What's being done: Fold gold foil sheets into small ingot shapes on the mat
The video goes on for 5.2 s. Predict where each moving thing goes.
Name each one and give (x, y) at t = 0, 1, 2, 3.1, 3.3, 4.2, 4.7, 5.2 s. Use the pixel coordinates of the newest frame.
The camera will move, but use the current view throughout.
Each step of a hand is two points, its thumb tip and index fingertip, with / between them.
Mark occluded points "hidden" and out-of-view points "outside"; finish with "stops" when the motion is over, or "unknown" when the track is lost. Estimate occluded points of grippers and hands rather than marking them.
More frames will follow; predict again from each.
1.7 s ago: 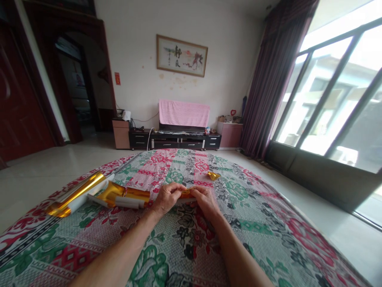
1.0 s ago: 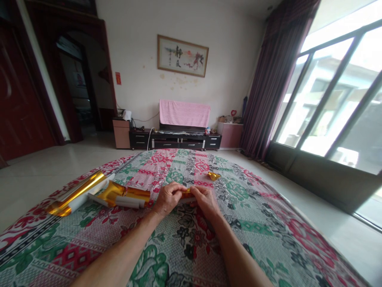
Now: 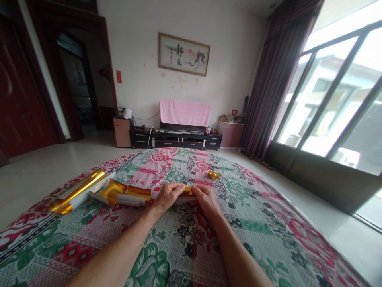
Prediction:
right hand: (192, 186)/(188, 190) (192, 185)/(187, 191) (191, 186)/(187, 192) (192, 186)/(189, 194) (193, 186)/(189, 194) (193, 186)/(190, 194) (194, 188)/(195, 198) (194, 188)/(195, 198)

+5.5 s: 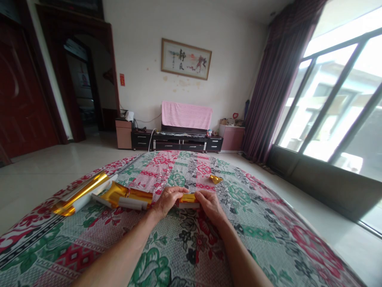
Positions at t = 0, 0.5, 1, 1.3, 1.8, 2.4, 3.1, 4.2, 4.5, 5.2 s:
left hand: (182, 194)/(188, 191) (183, 194)/(188, 193) (186, 195)/(186, 204) (187, 199)/(187, 205) (186, 191)/(184, 197) (187, 191)/(185, 197) (187, 192)/(185, 199) (187, 197)/(186, 202) (187, 198)/(188, 202) (187, 203)/(192, 198)
right hand: (195, 192)/(197, 202) (195, 193)/(197, 203) (194, 194)/(195, 203) (193, 194)/(193, 202) (191, 194)/(187, 192) (191, 192)/(189, 193) (191, 190)/(188, 195) (194, 190)/(191, 195) (195, 189)/(192, 194) (197, 189)/(194, 193)

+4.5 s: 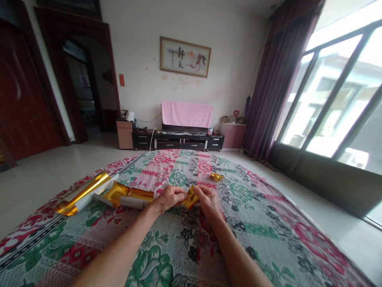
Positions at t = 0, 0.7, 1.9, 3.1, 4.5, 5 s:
left hand: (188, 196)/(189, 200) (188, 201)/(193, 196) (190, 200)/(193, 194) (194, 205)/(196, 200) (188, 190)/(188, 189) (187, 190)/(187, 192)

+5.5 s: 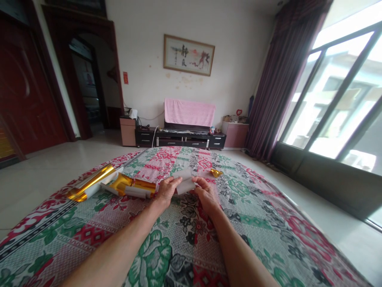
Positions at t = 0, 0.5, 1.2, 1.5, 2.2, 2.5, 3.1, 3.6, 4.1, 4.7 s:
small gold foil sheet with white back: (185, 183) (185, 179) (187, 182) (187, 182) (188, 186) (191, 186) (194, 188) (194, 191) (196, 194) (195, 195)
left hand: (183, 178)/(182, 182) (185, 181)/(185, 185) (186, 180)/(190, 180) (187, 181)/(188, 180) (187, 189)/(190, 180) (185, 188)/(191, 185) (187, 194)/(195, 194) (188, 197)/(195, 198) (190, 199)/(197, 203) (189, 202)/(194, 207)
right hand: (194, 188)/(192, 180) (194, 182)/(192, 182) (193, 182)/(194, 178) (193, 183)/(193, 178) (195, 182)/(198, 175) (193, 184)/(194, 177) (197, 187)/(195, 181) (198, 190)/(193, 192) (200, 191)/(195, 192) (200, 193)/(194, 191)

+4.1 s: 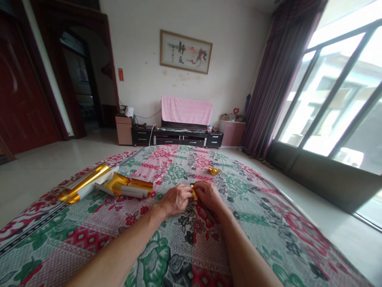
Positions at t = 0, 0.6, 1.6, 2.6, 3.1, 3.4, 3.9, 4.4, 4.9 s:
right hand: (199, 190)/(193, 191) (199, 192)/(192, 189) (201, 198)/(193, 186) (196, 191)/(190, 191) (196, 193)/(190, 190) (195, 193)/(190, 191) stops

